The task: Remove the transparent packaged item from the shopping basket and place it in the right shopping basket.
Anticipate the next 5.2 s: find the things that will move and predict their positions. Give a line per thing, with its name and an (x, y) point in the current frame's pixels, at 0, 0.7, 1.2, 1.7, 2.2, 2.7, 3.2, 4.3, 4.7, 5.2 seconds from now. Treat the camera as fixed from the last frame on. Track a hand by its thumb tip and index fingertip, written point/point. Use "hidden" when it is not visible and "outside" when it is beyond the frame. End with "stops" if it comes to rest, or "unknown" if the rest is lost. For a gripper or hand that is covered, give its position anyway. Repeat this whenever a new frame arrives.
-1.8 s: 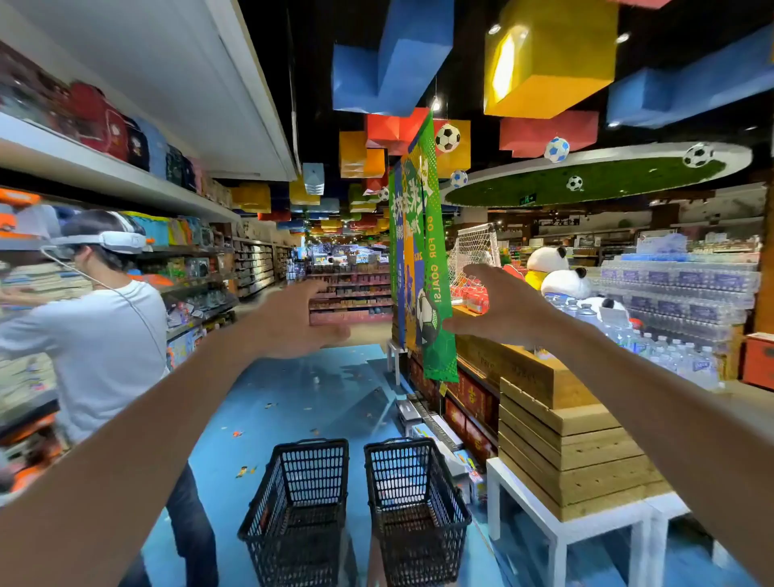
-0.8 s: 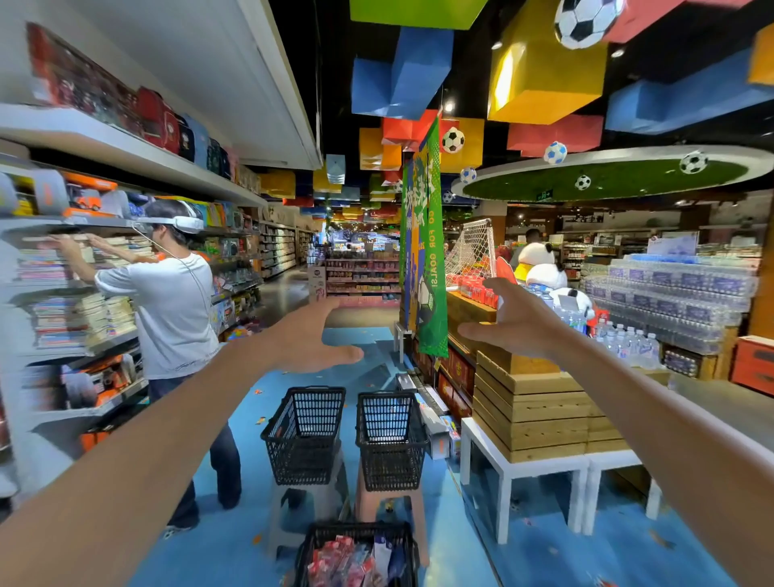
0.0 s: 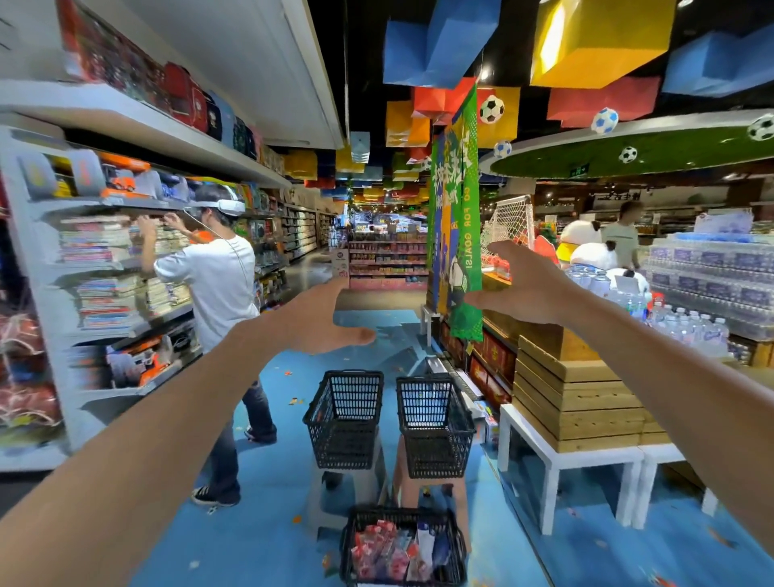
bunch of clear packages with red headers: (379, 551) (379, 551) (379, 551) (379, 551) (379, 551) (379, 551) (379, 551) (379, 551) (372, 536) (380, 536)
left hand: (383, 340)/(356, 281) (399, 273)/(381, 252) (385, 253)/(373, 233) (395, 255)/(384, 236) (425, 289)/(413, 262) (427, 316)/(409, 285) (403, 410)/(390, 388) (363, 558)/(360, 564) (362, 570)/(359, 569) (364, 535)/(355, 534)
right hand: (461, 297)/(487, 242) (437, 262)/(452, 234) (418, 247)/(432, 228) (427, 251)/(440, 232) (464, 285)/(477, 261) (469, 304)/(480, 285) (442, 404)/(452, 387) (378, 558)/(379, 556) (363, 556)/(365, 555) (382, 523)/(384, 525)

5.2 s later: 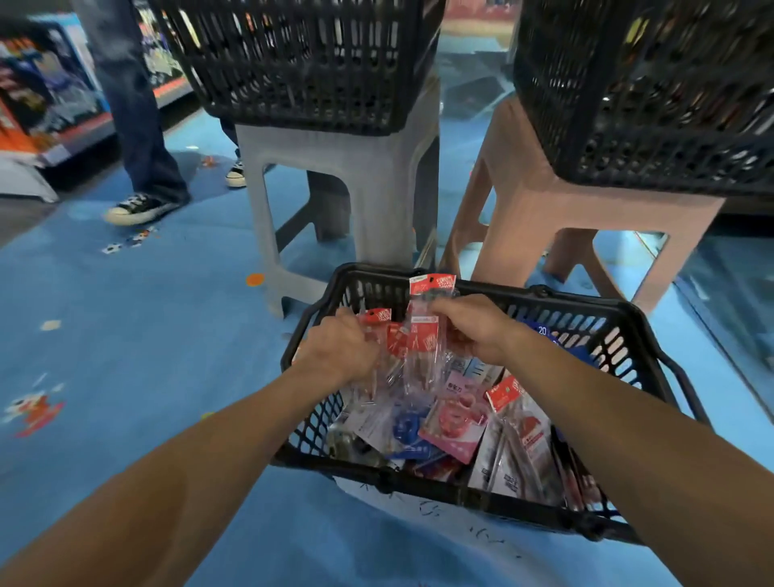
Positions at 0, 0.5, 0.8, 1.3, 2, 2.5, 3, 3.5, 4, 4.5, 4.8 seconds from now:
bunch of clear packages with red headers: (414, 340) (427, 339) (427, 343) (431, 326) (402, 323) (378, 324) (380, 327) (391, 333) (390, 331) (376, 333) (376, 334)
left hand: (367, 332)/(344, 325) (375, 358)/(362, 363) (387, 321)/(385, 356) (388, 358)/(379, 332) (392, 306)/(411, 323) (390, 342)/(375, 326) (383, 339)/(369, 319) (390, 343)/(387, 325) (422, 348)/(394, 325) (398, 343)/(362, 323) (397, 343)/(362, 325)
right hand: (424, 312)/(429, 317) (426, 315)/(426, 325) (420, 326)/(422, 327) (431, 299)/(435, 310) (409, 306)/(408, 305) (415, 346)/(442, 343) (421, 333)/(414, 324) (416, 309)/(423, 308) (397, 290)/(401, 292) (402, 325)/(416, 322) (400, 326)/(407, 318)

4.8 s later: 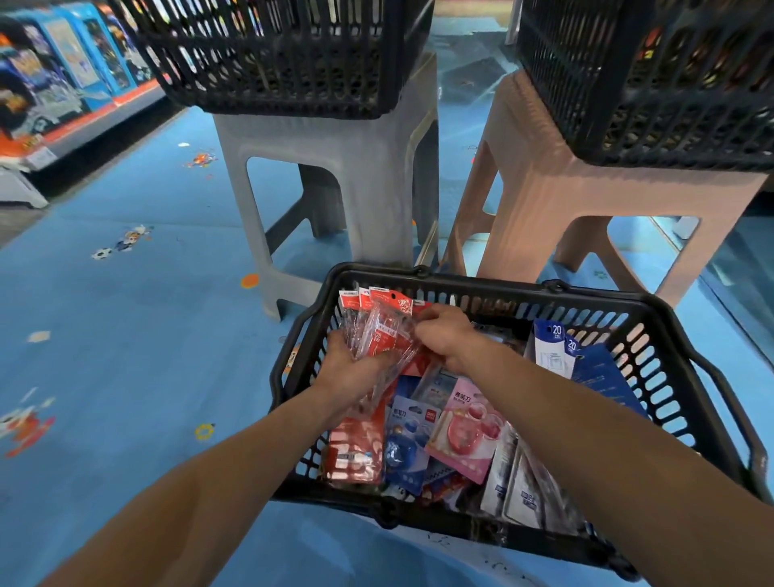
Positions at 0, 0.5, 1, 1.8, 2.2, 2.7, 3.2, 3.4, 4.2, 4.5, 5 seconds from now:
bunch of clear packages with red headers: (376, 340) (372, 338) (403, 339) (434, 349) (423, 339) (426, 345) (427, 346) (426, 347) (424, 332) (416, 330) (416, 322)
left hand: (398, 349)/(360, 329) (400, 341)/(363, 327) (388, 304)/(416, 336) (483, 359)/(424, 332) (451, 336)/(382, 321) (450, 332)/(386, 323) (461, 328)/(421, 320) (452, 321)/(441, 332) (429, 315)/(440, 340) (428, 321)/(435, 335) (432, 314)/(451, 328)
right hand: (402, 329)/(409, 321) (435, 294)/(436, 291) (419, 301)/(425, 289) (533, 415)/(515, 399) (486, 347)/(486, 335) (481, 262)/(487, 283) (481, 278)/(464, 262) (465, 287)/(476, 280) (428, 297)/(443, 276) (421, 286)/(443, 283) (403, 278)/(376, 312)

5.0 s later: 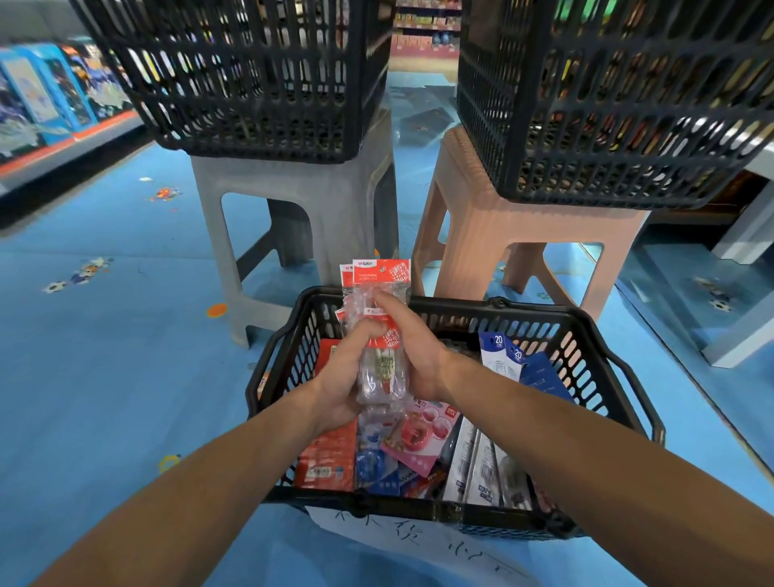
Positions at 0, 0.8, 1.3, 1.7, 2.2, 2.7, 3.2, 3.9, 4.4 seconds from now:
bunch of clear packages with red headers: (380, 334) (384, 313) (388, 309) (395, 278) outside hidden outside (529, 138) (530, 131)
left hand: (393, 326)/(411, 339) (351, 297)/(403, 322) (386, 309)/(396, 310) (401, 259)/(411, 252) unknown
right hand: (367, 295)/(344, 327) (365, 298)/(367, 287) (371, 292)/(368, 288) (368, 221)/(376, 241) unknown

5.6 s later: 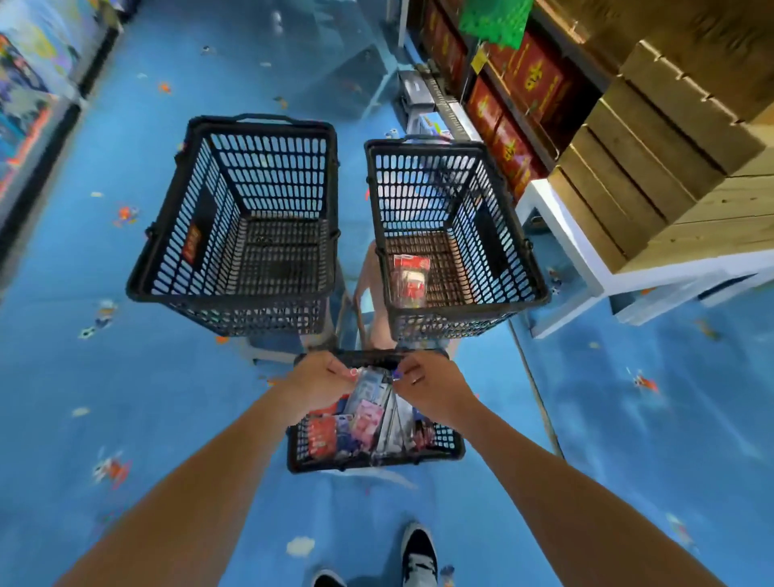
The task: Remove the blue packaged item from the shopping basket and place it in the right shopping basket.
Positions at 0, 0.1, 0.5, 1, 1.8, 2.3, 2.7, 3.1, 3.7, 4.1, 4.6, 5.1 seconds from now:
bunch of blue ruler set packages: (369, 389) (369, 389) (369, 389) (369, 389) (371, 393) (371, 393) (370, 392) (362, 395) (358, 394) (352, 394) (349, 395) (336, 398)
left hand: (349, 389)/(344, 388) (342, 413)/(335, 407) (343, 453)/(343, 453) (362, 410)/(355, 401) (357, 402)/(357, 396) (358, 404)/(360, 397) (358, 401)/(360, 394) (356, 393)/(358, 386) (348, 381)/(363, 382) (340, 381)/(361, 384) (352, 402)/(352, 397) (335, 408)/(331, 389)
right hand: (400, 381)/(401, 376) (387, 410)/(390, 405) (378, 456)/(375, 449) (370, 411)/(373, 401) (379, 405)/(381, 402) (376, 400)/(379, 397) (382, 396)/(391, 386) (358, 392)/(369, 388) (358, 395)/(368, 379) (352, 392)/(358, 382) (362, 409)/(367, 405) (375, 406)/(387, 391)

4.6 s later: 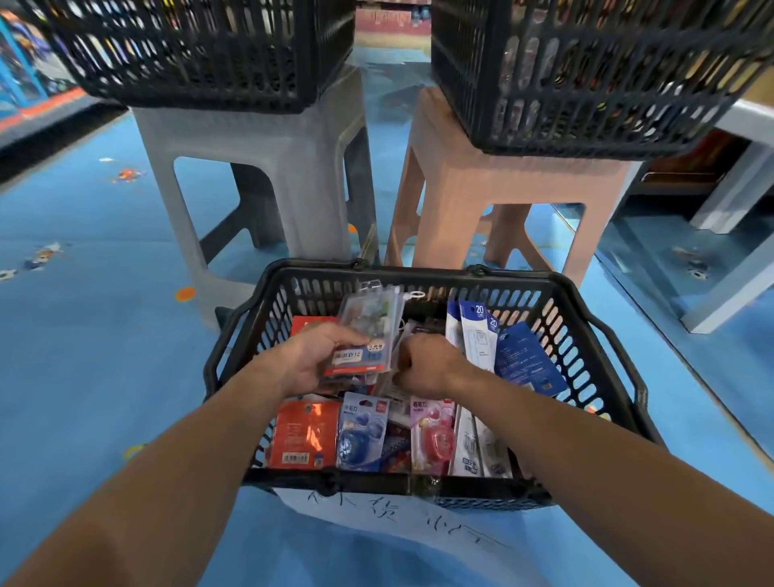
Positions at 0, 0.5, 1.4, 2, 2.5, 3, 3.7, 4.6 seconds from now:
bunch of blue ruler set packages: (366, 332) (340, 345) (342, 345) (357, 340) (358, 321) (345, 314) (328, 310) (354, 292)
left hand: (372, 345)/(373, 350) (335, 364)/(333, 331) (342, 361)/(342, 329) (353, 335)/(349, 324) (367, 307)/(362, 312) (367, 310)/(357, 302) (345, 308)/(339, 301) (329, 259)/(368, 281)
right hand: (393, 375)/(403, 370) (420, 377)/(446, 354) (414, 372)/(436, 349) (368, 331)/(401, 300) (393, 303)/(388, 309) (381, 326)/(374, 325) (400, 394)/(435, 355) (359, 297)/(352, 280)

